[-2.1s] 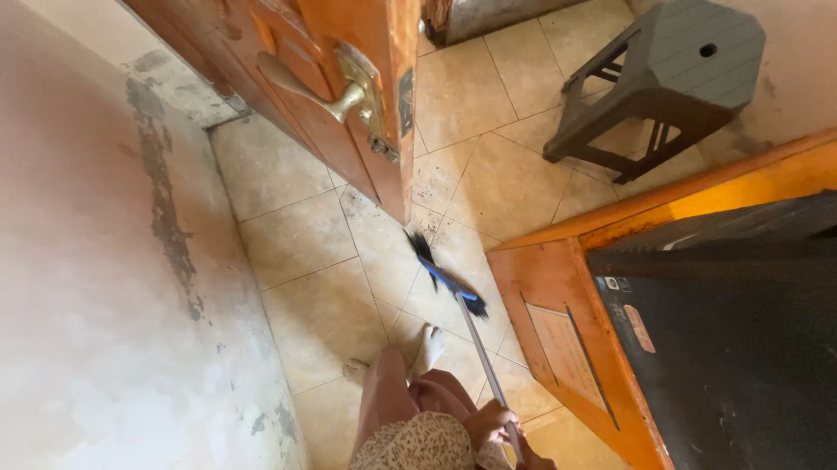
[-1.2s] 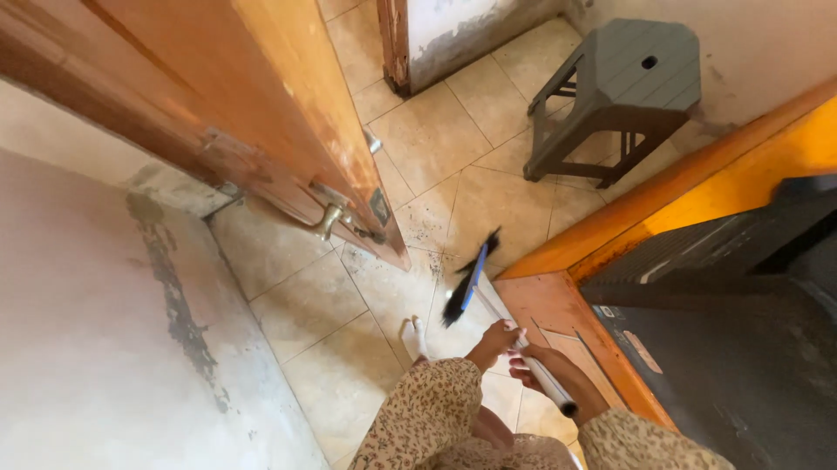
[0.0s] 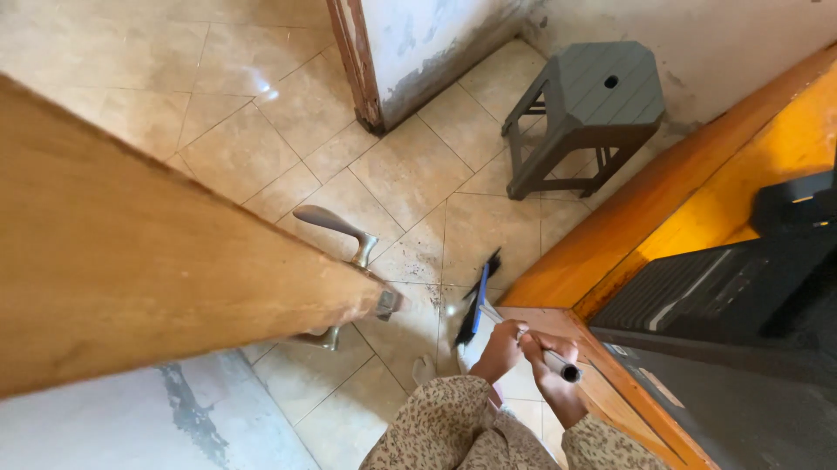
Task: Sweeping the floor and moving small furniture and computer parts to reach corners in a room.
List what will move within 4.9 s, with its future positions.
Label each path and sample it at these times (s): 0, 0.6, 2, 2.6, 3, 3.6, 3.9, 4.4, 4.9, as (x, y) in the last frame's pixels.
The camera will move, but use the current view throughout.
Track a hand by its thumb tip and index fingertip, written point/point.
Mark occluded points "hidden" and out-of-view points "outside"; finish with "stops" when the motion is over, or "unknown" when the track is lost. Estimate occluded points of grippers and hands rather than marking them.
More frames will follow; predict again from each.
broom with blue head and black bristles: (487, 307) (450, 266) (517, 265) (438, 281) (463, 273) (431, 262) (359, 268) (359, 391) (329, 280)
left hand: (525, 337)/(525, 328) (500, 309)/(502, 306) (543, 292)/(540, 290) (492, 287)/(490, 287) (511, 288)/(509, 284) (480, 278)/(477, 277) (459, 280)/(454, 277) (418, 366)/(408, 366) (391, 274)/(382, 276)
right hand: (519, 337)/(519, 348) (524, 325)/(523, 331) (538, 295)/(543, 299) (509, 292)/(509, 299) (523, 289)/(531, 303) (505, 326)/(518, 334) (492, 286)/(510, 300) (397, 372)/(412, 372) (372, 288)/(387, 279)

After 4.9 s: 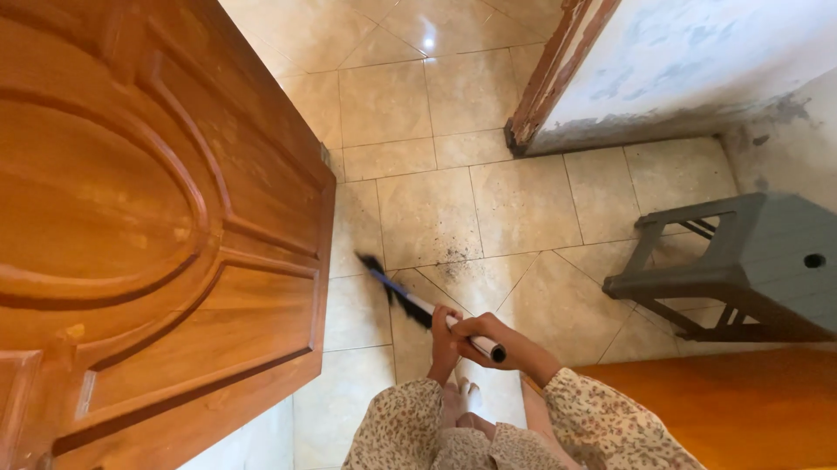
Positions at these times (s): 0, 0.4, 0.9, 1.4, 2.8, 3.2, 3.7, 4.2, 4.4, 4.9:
broom with blue head and black bristles: (412, 299) (416, 272) (417, 306) (471, 171) (504, 214) (506, 165) (469, 227) (410, 323) (403, 270) (412, 213)
left hand: (465, 321)/(455, 317) (474, 314)/(465, 313) (474, 309)/(468, 303) (519, 208)/(514, 197) (567, 229)/(557, 216) (563, 180)/(557, 175) (520, 251)/(515, 239) (456, 310)/(450, 310) (466, 253)/(463, 251) (478, 226)/(476, 223)
right hand: (452, 347)/(471, 348) (471, 360)/(495, 362) (490, 291)/(500, 303) (558, 189)/(570, 195) (609, 200)/(632, 194) (593, 172)/(614, 169) (582, 214)/(601, 213) (459, 296)/(467, 301) (470, 232)/(481, 241) (476, 214)/(497, 207)

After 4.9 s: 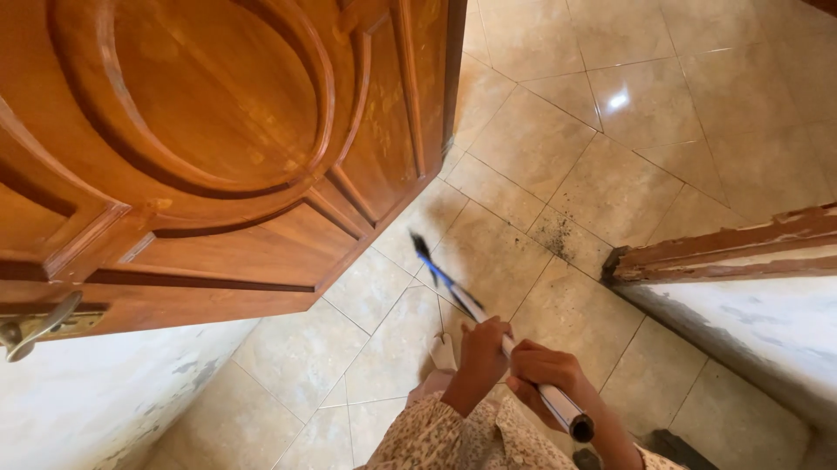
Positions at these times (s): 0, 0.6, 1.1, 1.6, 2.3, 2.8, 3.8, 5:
broom with blue head and black bristles: (460, 294) (476, 270) (492, 244) (588, 195) (703, 417) (655, 341) (666, 327) (637, 313)
left hand: (507, 342)/(508, 338) (521, 307)/(519, 308) (531, 297)/(532, 292) (597, 263)/(597, 261) outside (558, 371)/(567, 374) (570, 352)/(575, 346) (555, 367)/(554, 359)
right hand: (506, 372)/(530, 382) (547, 312)/(541, 327) (592, 287)/(588, 306) (640, 256)/(642, 270) (718, 450)/(695, 451) (670, 406)/(629, 405) (651, 369)/(613, 369) (640, 450)/(609, 439)

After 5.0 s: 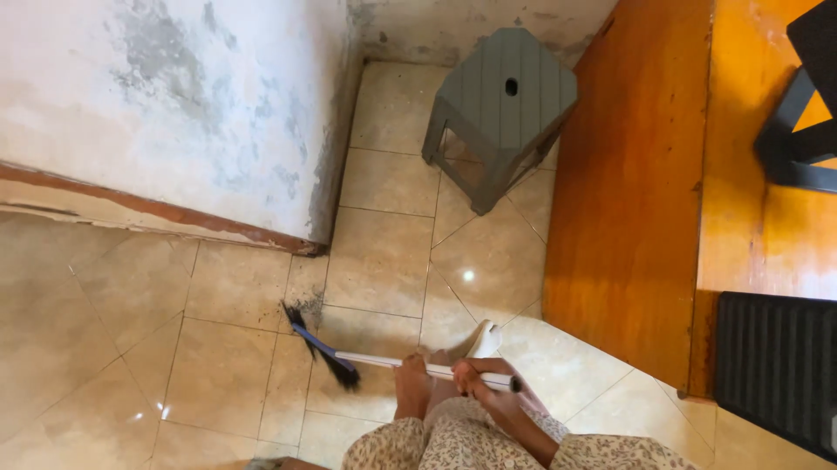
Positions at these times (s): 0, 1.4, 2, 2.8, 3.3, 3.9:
broom with blue head and black bristles: (348, 356) (567, 273) (571, 287) (487, 292) (380, 334) (442, 343)
left hand: (435, 363)/(429, 365) (578, 343)/(579, 341) (597, 366)/(592, 358) (518, 363)/(515, 362) (462, 404)/(461, 407) (484, 410)/(481, 409)
right hand: (464, 365)/(470, 390) (598, 352)/(592, 358) (617, 372)/(610, 383) (516, 394)/(515, 403) outside (446, 449)/(449, 459)

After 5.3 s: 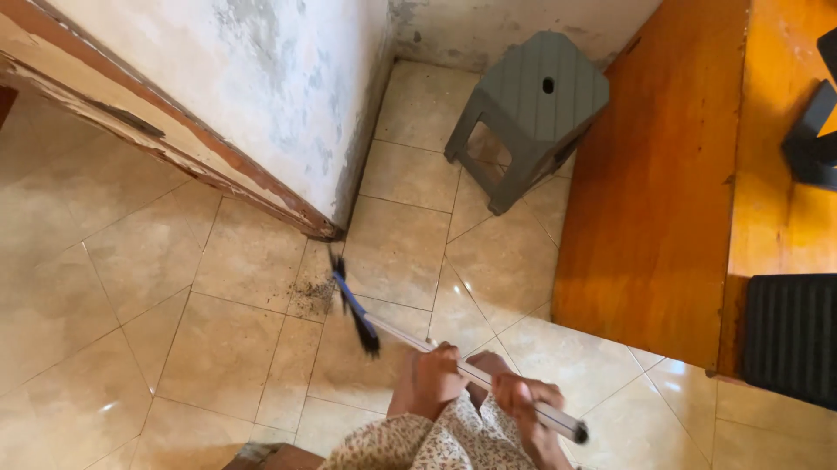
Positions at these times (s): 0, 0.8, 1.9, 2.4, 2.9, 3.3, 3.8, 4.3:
broom with blue head and black bristles: (374, 320) (381, 323) (478, 244) (442, 234) (425, 203) (351, 169) (339, 187) (366, 189)
left hand: (470, 368)/(459, 362) (478, 347)/(467, 338) (618, 267)/(610, 264) (564, 218)/(558, 212) (486, 125)/(482, 128) (374, 63)/(380, 85) (311, 131)/(311, 135) (311, 131)/(313, 142)
right hand: (517, 386)/(516, 416) (522, 347)/(519, 362) (654, 248)/(672, 239) (568, 194)/(564, 178) (494, 94)/(478, 72) (385, 52)/(380, 41) (298, 84)/(298, 77) (294, 96)/(294, 89)

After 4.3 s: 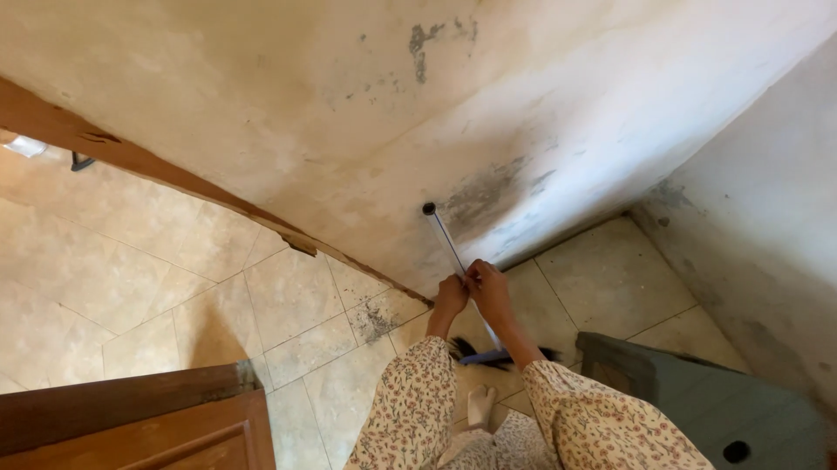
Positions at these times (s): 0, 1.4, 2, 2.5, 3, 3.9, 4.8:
broom with blue head and black bristles: (484, 320) (542, 331) stops
gray-green plastic stool: (706, 411) (706, 411) (683, 444) (681, 443) (685, 444) (677, 442) (621, 446)
left hand: (468, 279)/(462, 285) outside (722, 462)/(731, 455) (716, 453)/(752, 458) (706, 448)/(735, 456) (711, 454)/(717, 445) (633, 449)/(653, 450)
right hand: (465, 277)/(469, 274) outside outside (687, 452)/(700, 453) (715, 460)/(720, 464) outside/(701, 469) (623, 469)/outside

